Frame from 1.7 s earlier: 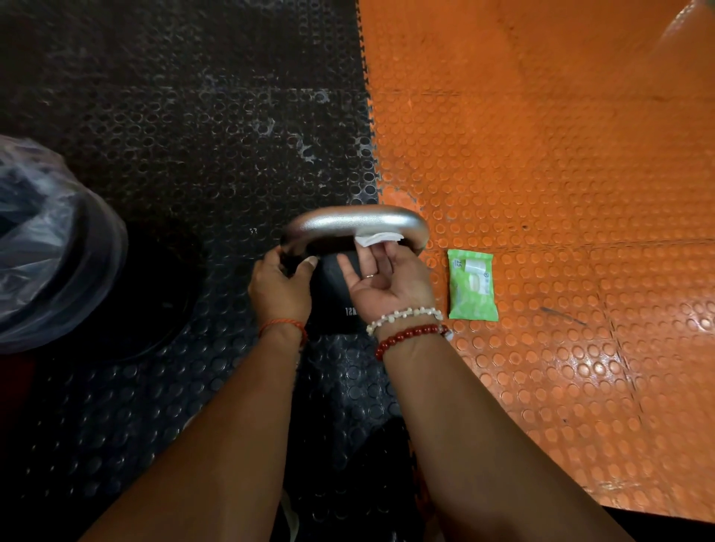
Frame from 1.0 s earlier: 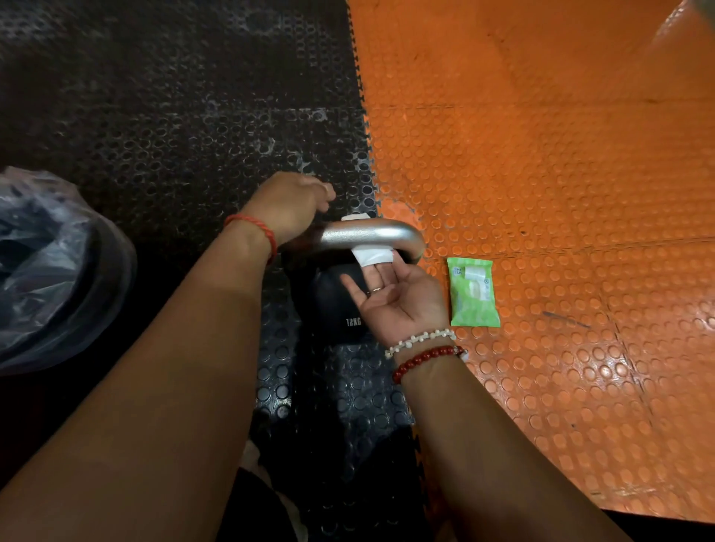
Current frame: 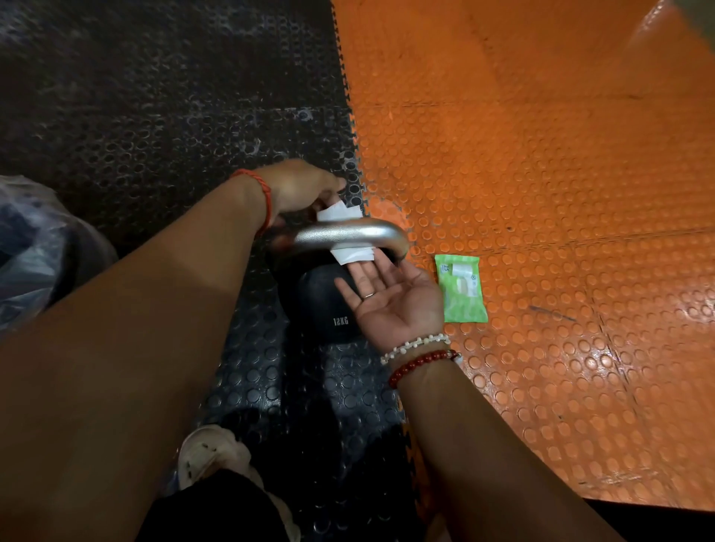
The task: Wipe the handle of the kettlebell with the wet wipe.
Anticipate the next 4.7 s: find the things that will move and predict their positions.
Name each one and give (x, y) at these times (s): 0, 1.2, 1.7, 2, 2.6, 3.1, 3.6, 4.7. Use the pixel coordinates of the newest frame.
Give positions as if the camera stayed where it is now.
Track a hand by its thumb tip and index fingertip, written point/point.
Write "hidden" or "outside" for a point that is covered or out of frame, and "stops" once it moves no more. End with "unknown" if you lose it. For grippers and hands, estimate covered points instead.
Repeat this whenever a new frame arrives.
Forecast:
white wet wipe: (345, 227) (348, 235) (341, 237) (339, 238) (348, 241) (359, 241) (362, 237) (367, 234)
left hand: (343, 184)/(337, 213) (349, 222)/(349, 216) (343, 219)/(344, 218) (346, 217)/(338, 220) (344, 225)/(340, 221) (347, 231)/(360, 229) (355, 234)/(353, 232) (357, 217)/(355, 220)
right hand: (393, 257)/(365, 247) (382, 266)/(390, 273) (384, 260)/(397, 252) stops

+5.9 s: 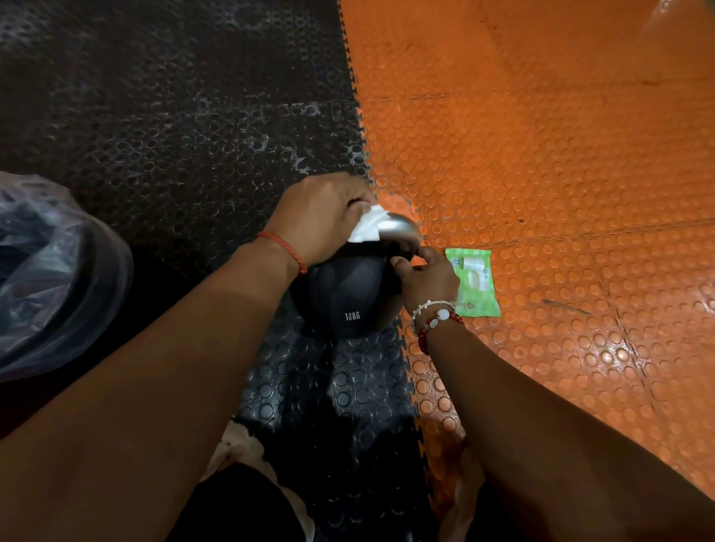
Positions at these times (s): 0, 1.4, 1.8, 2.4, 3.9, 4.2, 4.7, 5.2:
white wet wipe: (369, 225) (360, 231) (353, 236) (339, 222) (369, 226) (362, 225) (366, 230) (341, 220)
left hand: (364, 202)/(372, 203) (362, 211)/(367, 210) (355, 228)/(359, 218) (337, 206)/(348, 212) (362, 236)/(359, 234) (347, 212)/(346, 216) (354, 225)/(361, 215) (310, 213)/(325, 190)
right hand: (396, 255)/(409, 246) (395, 254)/(408, 246) (397, 254)/(408, 246) (396, 255)/(408, 246) (396, 255)/(410, 247) (396, 254)/(409, 247) (406, 260)/(416, 248) (367, 226)/(354, 211)

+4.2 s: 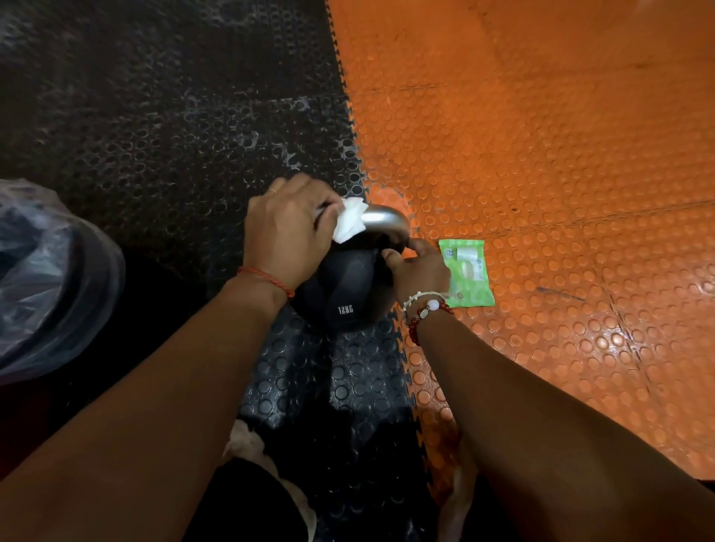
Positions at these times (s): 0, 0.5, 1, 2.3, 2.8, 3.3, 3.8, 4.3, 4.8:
white wet wipe: (350, 219) (353, 223) (328, 214) (319, 224) (369, 230) (344, 239) (334, 238) (335, 246) (353, 240)
left hand: (334, 206)/(334, 210) (342, 219)/(348, 209) (297, 208)/(312, 185) (299, 271)/(289, 251) stops
right hand: (387, 247)/(400, 240) (397, 252)/(408, 240) (354, 219)/(341, 205) (326, 220)/(318, 213) (381, 226)/(377, 221) (343, 236)/(342, 230) (339, 241)/(337, 232) (335, 241)/(332, 227) (351, 234)/(350, 219)

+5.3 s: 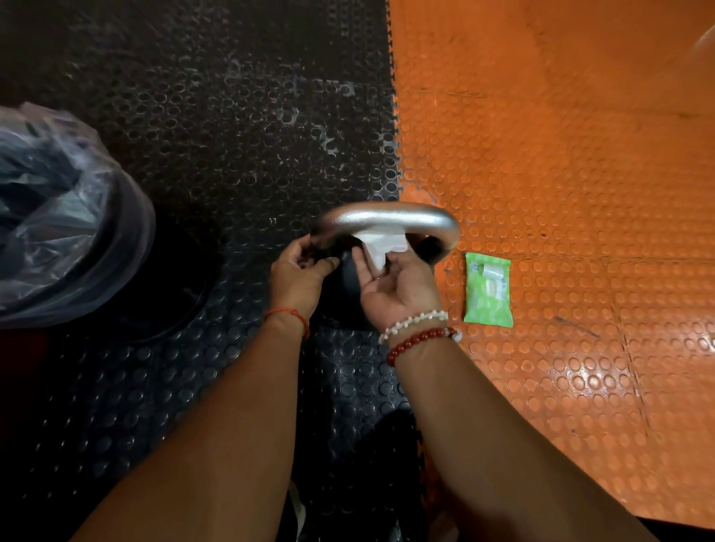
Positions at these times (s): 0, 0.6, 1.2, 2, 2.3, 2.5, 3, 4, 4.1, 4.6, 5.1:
white wet wipe: (380, 245) (384, 244) (378, 244) (392, 241) (399, 239) (402, 190) (387, 211) (360, 208) (360, 219) (368, 214) (361, 204)
right hand: (380, 247)/(380, 224) (379, 246)/(387, 220) (375, 248)/(381, 225) (387, 238)/(390, 222) (415, 230)/(418, 218) (415, 180)/(402, 181) (393, 193)/(380, 201) (367, 191)/(343, 203) (363, 195)/(338, 206) (360, 192)/(347, 196) (375, 227)/(359, 223)

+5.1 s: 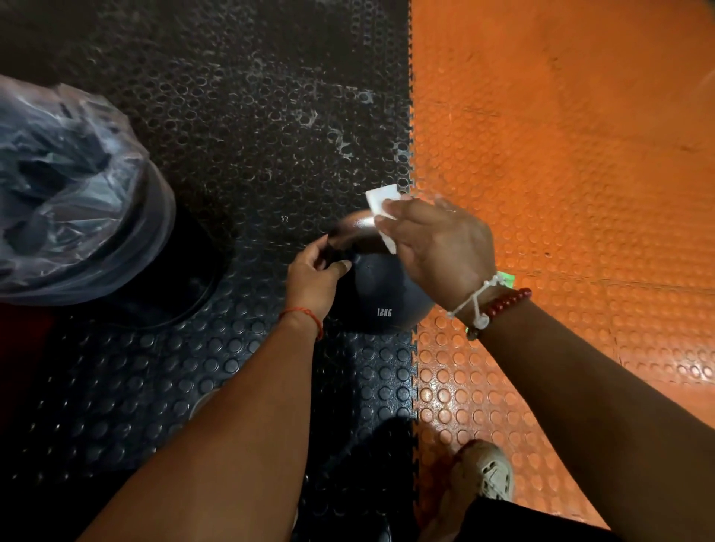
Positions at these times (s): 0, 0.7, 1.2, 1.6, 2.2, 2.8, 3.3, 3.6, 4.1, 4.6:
white wet wipe: (383, 209) (387, 209) (370, 204) (374, 206) (364, 214) (366, 217) (374, 216) (372, 222) (370, 212) (399, 249)
left hand: (348, 267)/(340, 241) (346, 269)/(338, 243) (346, 268)/(341, 242) (346, 268)/(341, 241) (346, 267)/(341, 242) (346, 268)/(340, 242) (338, 270)/(339, 241) (337, 269)/(342, 240) (328, 270)/(338, 239) (331, 267)/(337, 239)
right hand: (396, 232)/(379, 227) (399, 229)/(385, 220) (381, 234)/(370, 225) (387, 238)/(379, 229) (370, 216)/(367, 215) (366, 199)/(356, 210) (375, 198)/(365, 205) (376, 211)/(365, 201) (380, 236)/(373, 235) (407, 240)/(404, 229)

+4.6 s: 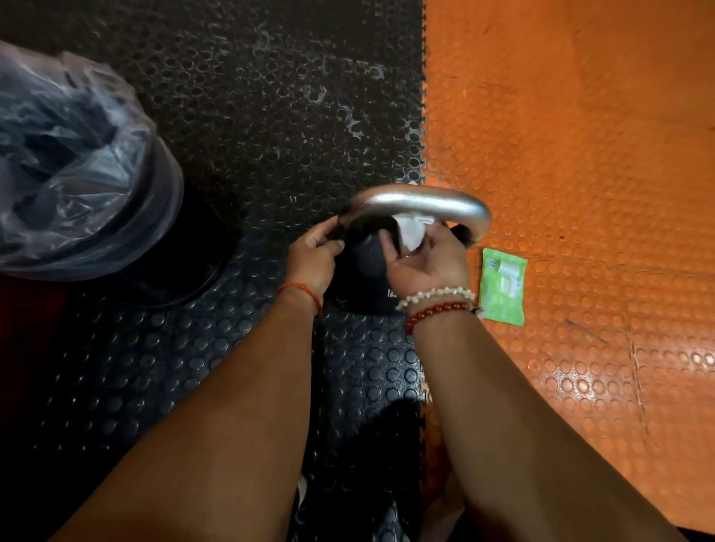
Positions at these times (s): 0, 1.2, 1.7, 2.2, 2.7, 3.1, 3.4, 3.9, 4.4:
white wet wipe: (411, 229) (371, 227) (372, 225) (364, 234) (366, 234) (366, 229) (367, 227) (369, 227) (373, 219)
left hand: (341, 247)/(347, 219) (337, 247)/(345, 220) (338, 248)/(345, 220) (341, 248)/(347, 222) (341, 248)/(346, 222) (339, 248)/(347, 220) (338, 247)/(346, 219) (339, 249)/(347, 221) (329, 233)/(344, 212)
right hand: (420, 219)/(417, 208) (380, 228)/(381, 219) (378, 225)/(379, 217) (373, 226)/(368, 228) (374, 233)/(367, 229) (373, 227)/(368, 224) (376, 226)/(375, 223) (379, 224)/(379, 221) (376, 229)/(381, 213)

